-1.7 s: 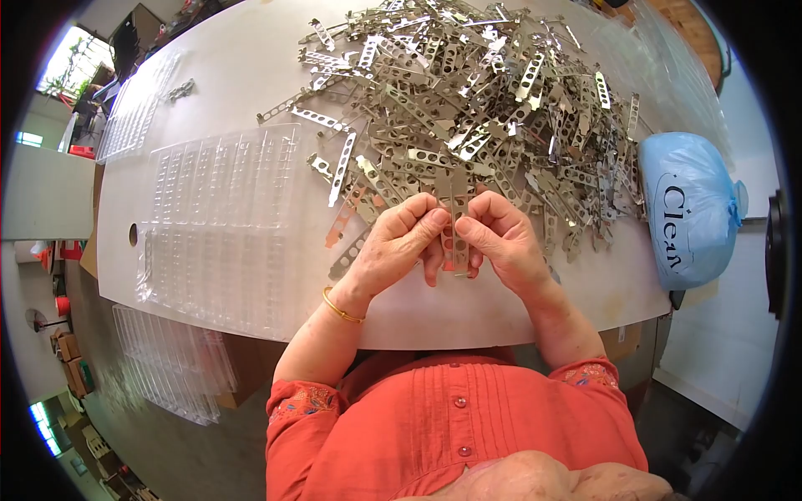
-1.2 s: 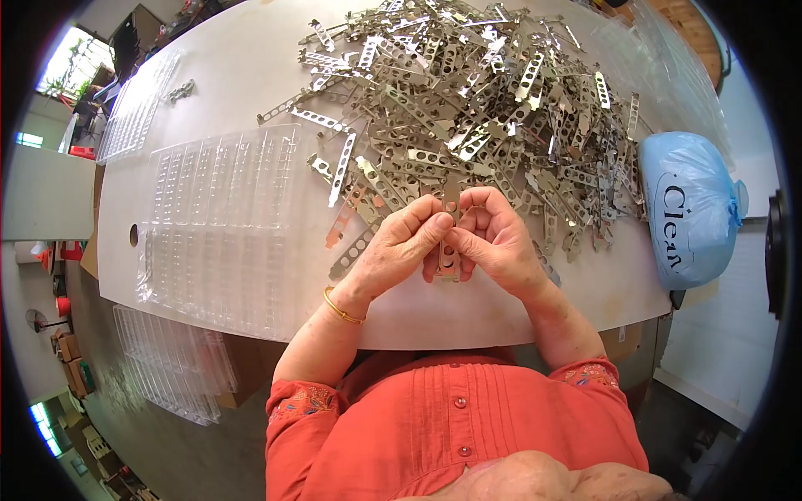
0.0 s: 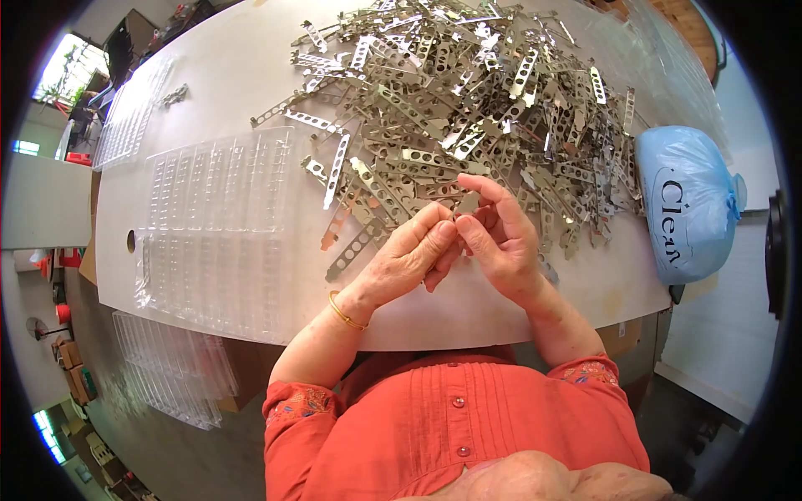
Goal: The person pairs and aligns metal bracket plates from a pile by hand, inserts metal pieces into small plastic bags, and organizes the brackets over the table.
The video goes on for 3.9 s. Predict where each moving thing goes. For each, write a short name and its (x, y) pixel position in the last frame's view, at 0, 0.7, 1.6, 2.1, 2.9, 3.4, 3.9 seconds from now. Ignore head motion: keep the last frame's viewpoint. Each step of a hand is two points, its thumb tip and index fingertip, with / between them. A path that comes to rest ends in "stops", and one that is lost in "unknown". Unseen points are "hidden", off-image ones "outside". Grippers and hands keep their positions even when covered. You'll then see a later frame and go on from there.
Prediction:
paired perforated metal brackets: (451, 235) (457, 224) (415, 222) (430, 204) (437, 223) (446, 222) (449, 224)
left hand: (449, 220)/(459, 238) (460, 237)/(465, 248) (417, 195)/(434, 216) (428, 205)/(441, 222) (440, 219)/(447, 238) (446, 226)/(451, 245) (448, 227)/(452, 248)
right hand: (465, 222)/(466, 184) (466, 231)/(465, 208) (472, 221)/(470, 195) (472, 224)/(471, 207) (691, 228)/(694, 220) (722, 217)/(725, 213) (729, 218)/(730, 215)

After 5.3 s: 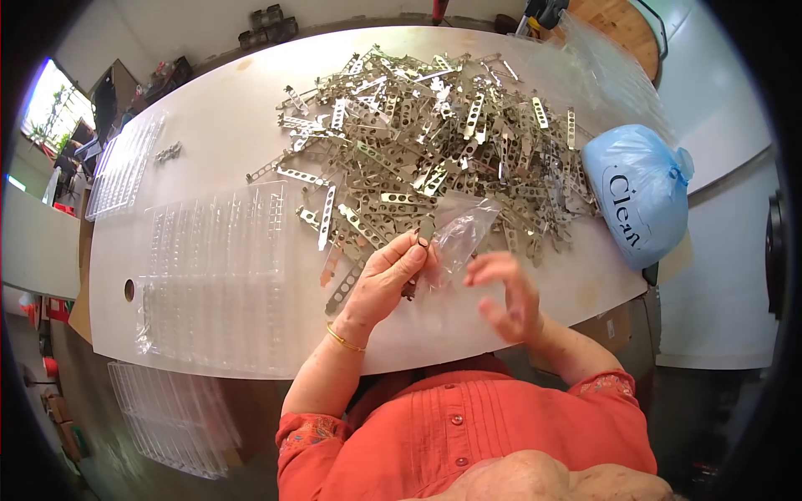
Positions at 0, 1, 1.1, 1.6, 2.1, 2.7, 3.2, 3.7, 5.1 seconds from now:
paired perforated metal brackets: (419, 250) (413, 245) (413, 243) (401, 239) (403, 238) (394, 237) (418, 257) (422, 255) (433, 249)
small clear plastic bag: (460, 238) (482, 194) (477, 196) (468, 201) (472, 202) (494, 191) (488, 199) (467, 221) (451, 249)
left hand: (421, 249)/(430, 262) (416, 235)/(428, 251) (415, 234)/(425, 251) (399, 230)/(416, 238) (404, 230)/(421, 235) (385, 223)/(408, 225) (423, 243)/(433, 227) (435, 250)/(433, 248) (427, 240)/(433, 243)
right hand: (474, 306)/(478, 280) (524, 174)/(519, 173) (519, 178)/(514, 177) (514, 180)/(510, 183) (497, 179)/(493, 184) (505, 179)/(498, 187) (497, 187)/(493, 195) (446, 236)/(446, 232) (438, 271)/(421, 228)

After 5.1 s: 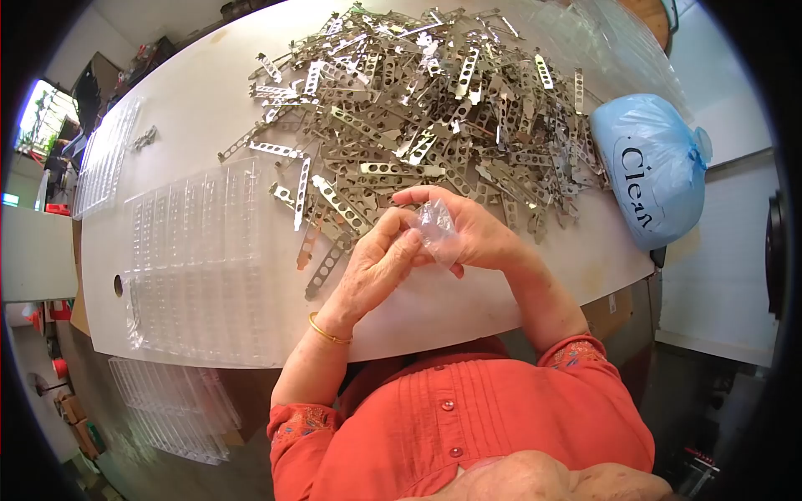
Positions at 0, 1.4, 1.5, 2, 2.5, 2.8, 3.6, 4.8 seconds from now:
paired perforated metal brackets: (416, 230) (410, 227) (409, 224) (413, 224) (419, 219) (416, 215) (431, 209) (443, 187)
small clear plastic bag: (437, 230) (431, 216) (428, 216) (424, 223) (428, 226) (427, 225) (433, 228) (421, 202)
left hand: (408, 221)/(416, 223) (407, 226)/(407, 231) (404, 224)/(407, 232) (401, 232)/(407, 224) (413, 232)/(418, 229) (405, 230)/(412, 230) (399, 228)/(412, 216) (349, 212)/(357, 191)
right hand: (422, 257)/(404, 205) (427, 253)/(423, 229) (435, 245)/(421, 221) (426, 229)/(421, 230) (424, 241)/(420, 243) (445, 197)/(434, 198) (461, 177)/(455, 187) (482, 166)/(479, 169)

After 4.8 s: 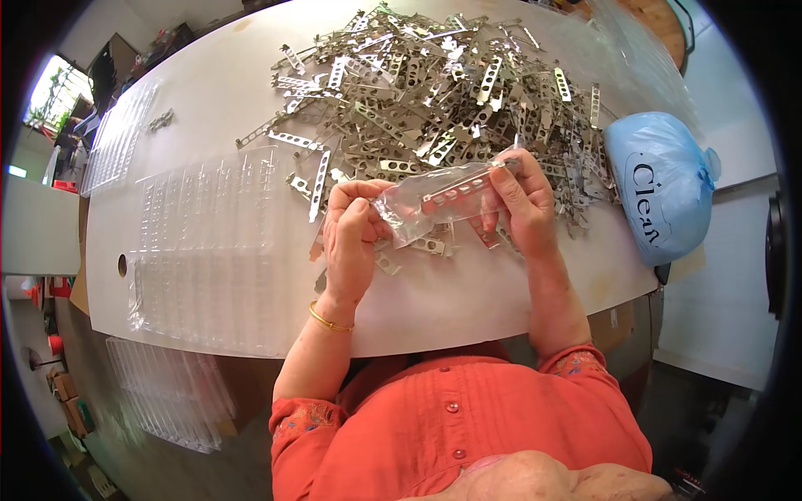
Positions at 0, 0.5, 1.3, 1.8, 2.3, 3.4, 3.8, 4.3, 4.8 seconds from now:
paired perforated metal brackets: (464, 188) (456, 197) (479, 207) (484, 208) (493, 210) (288, 269) (123, 272) (107, 214) (130, 202)
small clear plastic bag: (441, 200) (452, 208) (471, 213) (477, 216) (481, 224) (297, 256) (136, 265) (116, 215) (136, 208)
left hand: (370, 205)/(379, 186) (429, 233)/(430, 217) (415, 229)/(420, 216) (408, 241)/(422, 222) (400, 220)/(390, 198) (289, 292)/(297, 288) (135, 277)/(141, 277) (111, 225)/(112, 225) (132, 216)/(132, 217)
right hand: (502, 170)/(499, 173) (479, 190)/(479, 190) (500, 172)/(499, 177) (506, 175)/(503, 180) (509, 182)/(504, 185) (405, 326)/(401, 323) (402, 351)/(396, 349) (401, 345)/(393, 340) (401, 334)/(392, 328)

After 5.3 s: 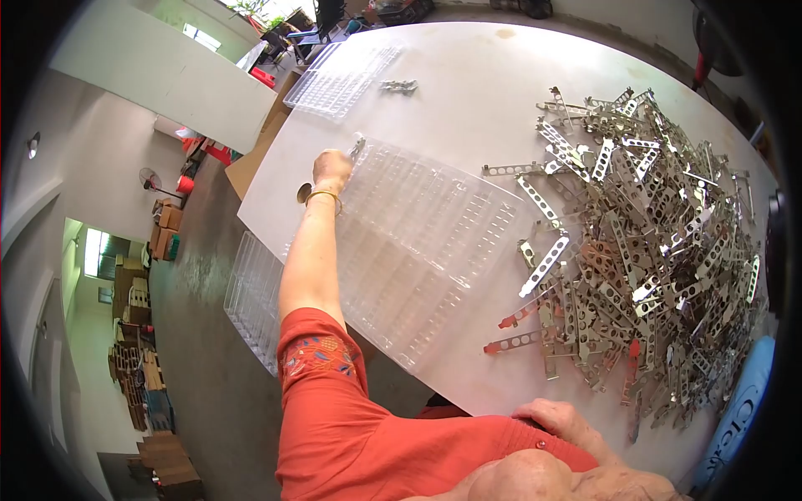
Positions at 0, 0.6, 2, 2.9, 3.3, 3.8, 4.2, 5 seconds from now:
paired perforated metal brackets: (356, 150) (344, 168) stops
small clear plastic bag: (355, 153) (348, 164) (335, 181) stops
perforated metal bracket: (513, 342) (513, 342) (513, 342) (513, 342) (513, 342) (529, 332) (532, 365) (540, 382)
left hand: (346, 164)/(348, 161) (333, 161)/(330, 154) (440, 347)/(429, 349) (437, 340)/(426, 337) (470, 363)/(467, 350) (507, 355)/(516, 343) (507, 379)/(513, 377) (502, 381)/(507, 377)

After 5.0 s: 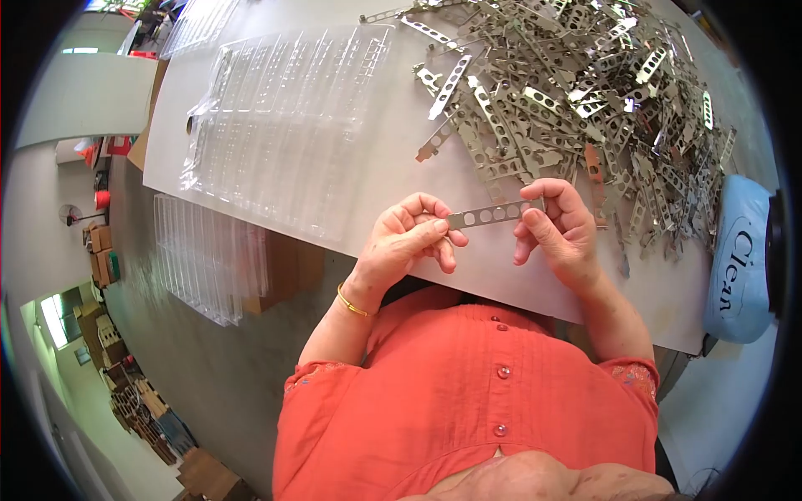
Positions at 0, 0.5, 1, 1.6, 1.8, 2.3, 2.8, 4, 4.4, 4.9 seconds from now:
perforated metal bracket: (490, 214) (488, 215) (488, 217) (487, 218) (488, 218) (487, 215) (478, 216) (423, 206) (419, 209) (426, 197)
perforated metal bracket: (436, 140) (436, 140) (436, 140) (436, 140) (436, 140) (436, 140) (436, 140) (436, 140) (449, 144) (481, 210)
right hand: (531, 216)/(527, 195) (529, 220)/(525, 199) (528, 226)/(527, 201) (528, 230)/(525, 205) (527, 231)/(526, 206) (526, 231)/(525, 208) (523, 235)/(523, 226) (482, 169)/(478, 159) (447, 147)/(437, 144) (497, 231)/(484, 232)

